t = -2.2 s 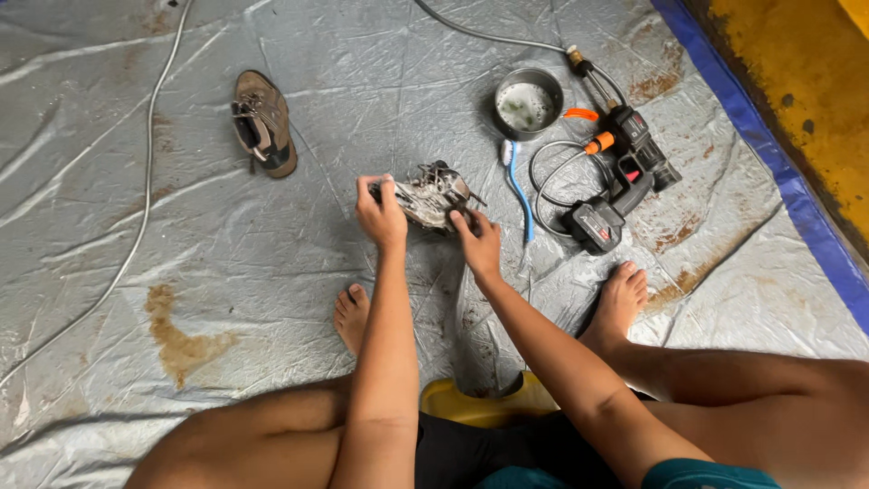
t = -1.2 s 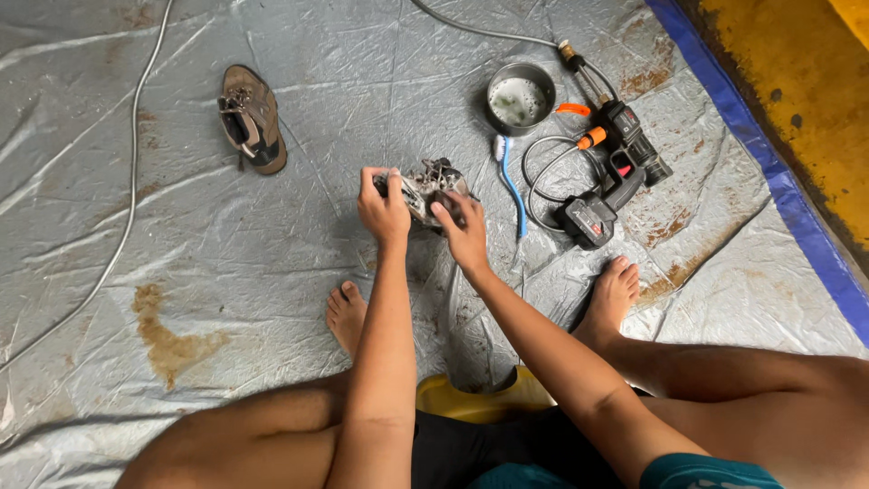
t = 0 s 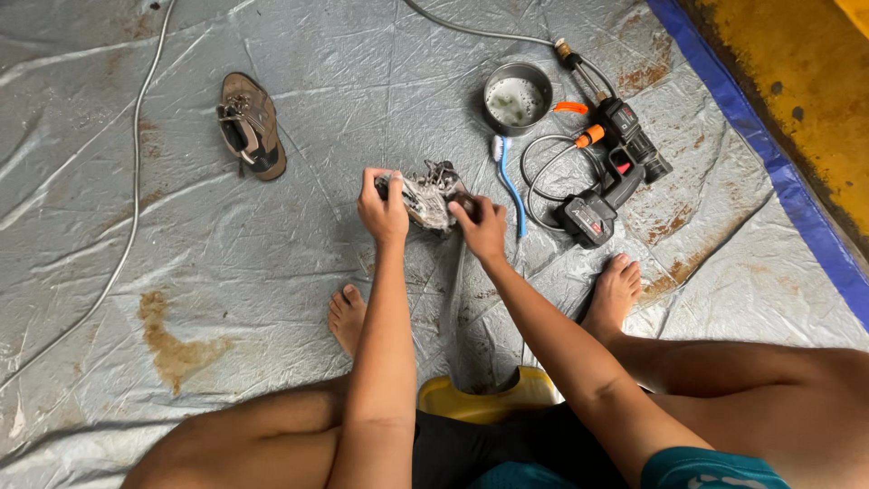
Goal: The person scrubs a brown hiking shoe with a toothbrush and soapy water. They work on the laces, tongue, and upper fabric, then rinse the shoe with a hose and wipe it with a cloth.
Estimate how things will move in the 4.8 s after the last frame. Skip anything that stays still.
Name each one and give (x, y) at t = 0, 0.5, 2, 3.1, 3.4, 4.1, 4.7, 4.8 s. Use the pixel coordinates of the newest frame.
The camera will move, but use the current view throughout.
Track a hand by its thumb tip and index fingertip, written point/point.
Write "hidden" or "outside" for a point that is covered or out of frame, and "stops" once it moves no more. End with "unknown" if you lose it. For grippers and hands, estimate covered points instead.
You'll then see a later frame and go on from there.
soapy brown hiking shoe: (425, 200) (426, 201) (434, 248) (428, 247) (427, 246) (434, 252) stops
dark scrub brush: (466, 205) (472, 205) (461, 212) (433, 237) (436, 233) (439, 227) (442, 227) (453, 212)
left hand: (398, 173)/(392, 177) (403, 174)/(393, 177) (432, 217)/(422, 208) (423, 217)/(409, 213) (426, 217)/(412, 214) (426, 218)/(420, 212) stops
right hand: (445, 207)/(468, 195) (451, 200)/(470, 198) (446, 241)/(456, 202) (421, 264)/(419, 228) (424, 259)/(423, 225) (426, 258)/(420, 226) (433, 255)/(425, 222) (430, 245)/(433, 207)

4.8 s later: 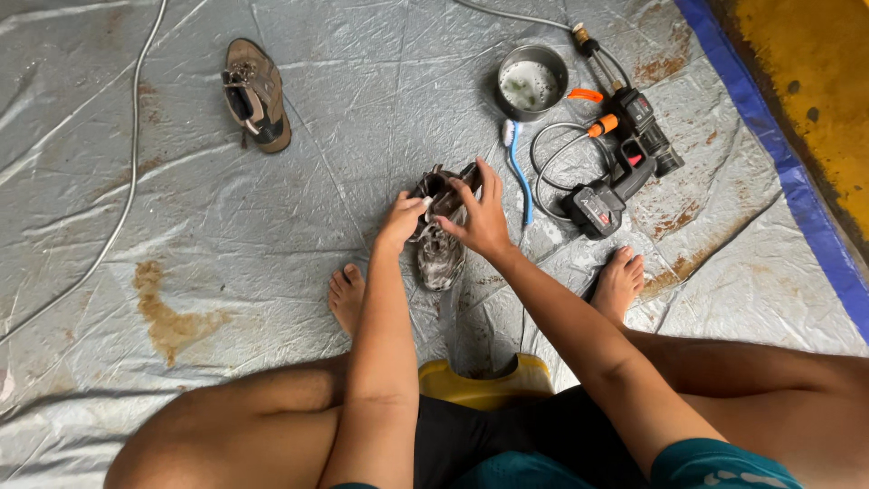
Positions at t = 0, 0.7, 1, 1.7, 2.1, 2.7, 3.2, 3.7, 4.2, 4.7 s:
dark scrub brush: (456, 192) (440, 209) (449, 184) (444, 212) (441, 220) (435, 219) (444, 219) (458, 209) (451, 209) (439, 218)
right hand: (431, 224)/(437, 185) (429, 228)/(426, 184) (430, 213)/(434, 167) (435, 242)/(434, 196) (424, 246)/(426, 192) (427, 240)/(423, 188) (433, 243)/(441, 192) (431, 241)/(449, 193) (431, 239)/(446, 194) (431, 235)/(434, 186)

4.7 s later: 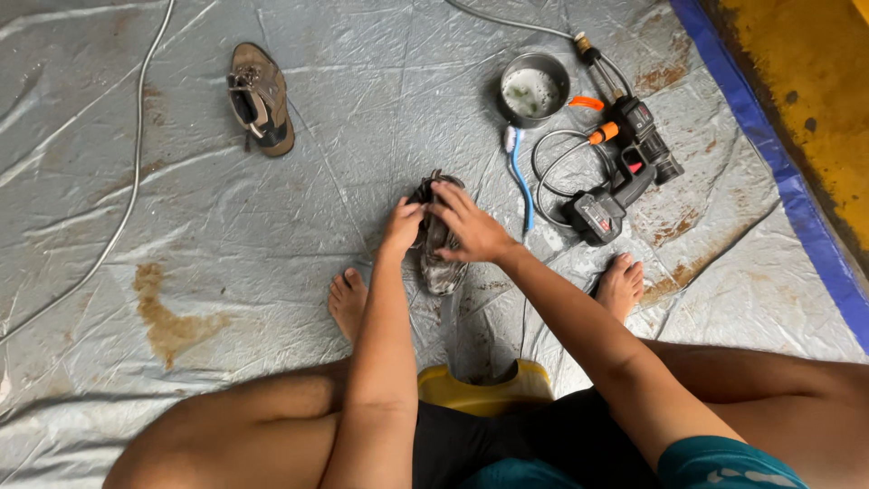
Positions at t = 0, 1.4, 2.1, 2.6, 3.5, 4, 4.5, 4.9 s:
dark scrub brush: (440, 224) (444, 216) (446, 191) (438, 221) (445, 222) (435, 195) (452, 171) (464, 196)
right hand: (432, 241)/(435, 192) (437, 237)/(436, 191) (438, 227)/(439, 183) (432, 251)/(427, 206) (441, 248)/(431, 203) (437, 220)/(436, 172) (434, 185)/(452, 165) (453, 224)/(459, 175)

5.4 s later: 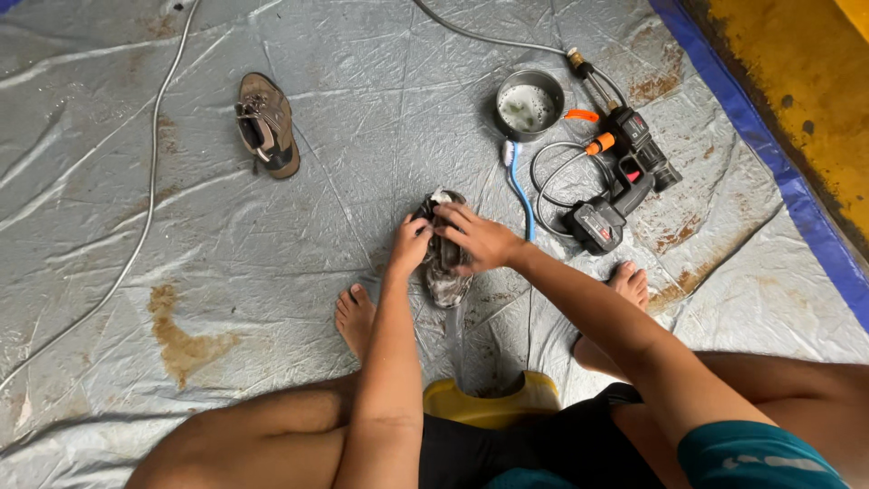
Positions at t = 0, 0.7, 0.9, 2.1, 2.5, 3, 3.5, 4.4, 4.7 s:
dark scrub brush: (447, 240) (443, 201) (435, 235) (448, 223) (444, 238) (460, 222) (447, 250) (442, 247) (443, 241)
left hand: (433, 225)/(435, 226) (421, 222)/(424, 218) (419, 219)/(422, 215) (424, 219)/(424, 217) (423, 223)/(423, 221) (430, 224)/(431, 224) (427, 220)/(429, 221) stops
right hand: (444, 261)/(435, 217) (430, 242)/(431, 196) (433, 258)/(424, 213) (433, 259)/(440, 214) (435, 267)/(438, 222) (440, 255)/(453, 214) (439, 273)/(434, 231) (434, 266)/(428, 223) (436, 263)/(431, 220)

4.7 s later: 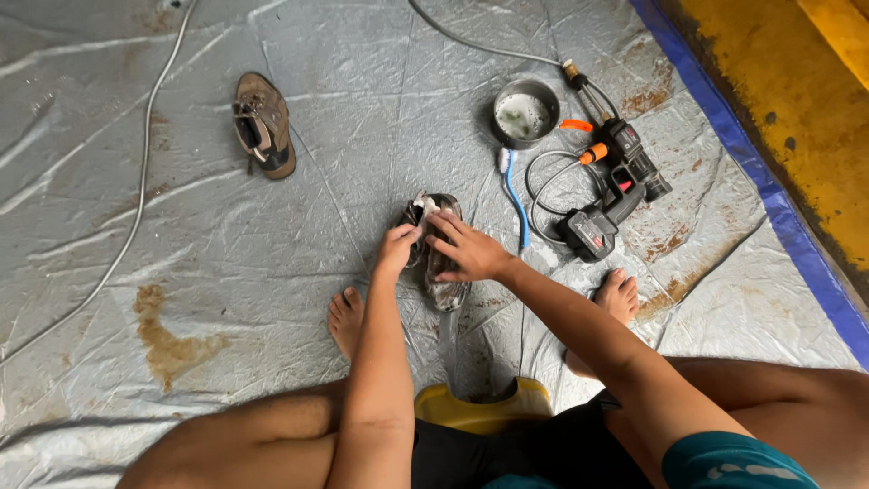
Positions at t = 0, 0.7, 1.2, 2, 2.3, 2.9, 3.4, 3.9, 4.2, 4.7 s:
dark scrub brush: (440, 250) (439, 251) (438, 234) (433, 244) (428, 241) (441, 210) (436, 243) (436, 208) (434, 225) (462, 216)
left hand: (424, 226)/(422, 226) (423, 227)/(422, 226) (422, 228)/(423, 227) (420, 234)/(424, 229) (418, 232)/(425, 229) (417, 231)/(419, 230) (421, 216)/(412, 211) stops
right hand: (433, 271)/(429, 229) (431, 276)/(425, 234) (428, 261)/(431, 219) (426, 270)/(423, 227) (420, 268)/(420, 225) (434, 248)/(437, 203) (428, 279)/(423, 230) (437, 242)/(423, 199) (436, 242)/(424, 217) (458, 225)/(451, 207)

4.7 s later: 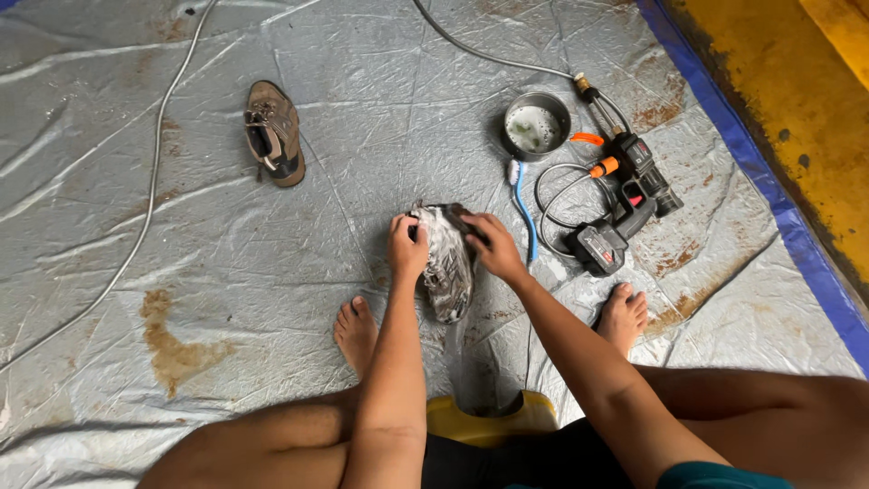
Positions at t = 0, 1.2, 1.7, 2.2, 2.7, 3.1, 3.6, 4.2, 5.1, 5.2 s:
soapy brown hiking shoe: (444, 261) (445, 257) (436, 225) (437, 230) (437, 236) (447, 220) (442, 221) (442, 220) (440, 217) (441, 210)
dark scrub brush: (467, 224) (469, 227) (464, 186) (465, 204) (464, 211) (483, 190) (466, 224) (464, 232) (459, 226) (465, 200)
left hand: (419, 224)/(414, 220) (434, 221)/(419, 217) (435, 212)/(400, 187) (453, 228)/(419, 181) (452, 248)/(419, 184) (461, 247)/(438, 169) (465, 252)/(435, 177) (464, 244)/(436, 174) stops
right hand: (463, 234)/(457, 215) (465, 239)/(467, 212) (464, 203)/(467, 173) (456, 208)/(457, 184) (470, 212)/(471, 193) (471, 191)/(481, 167) (449, 236)/(458, 189) (448, 245)/(461, 195) (444, 240)/(458, 193) (445, 231)/(463, 189)

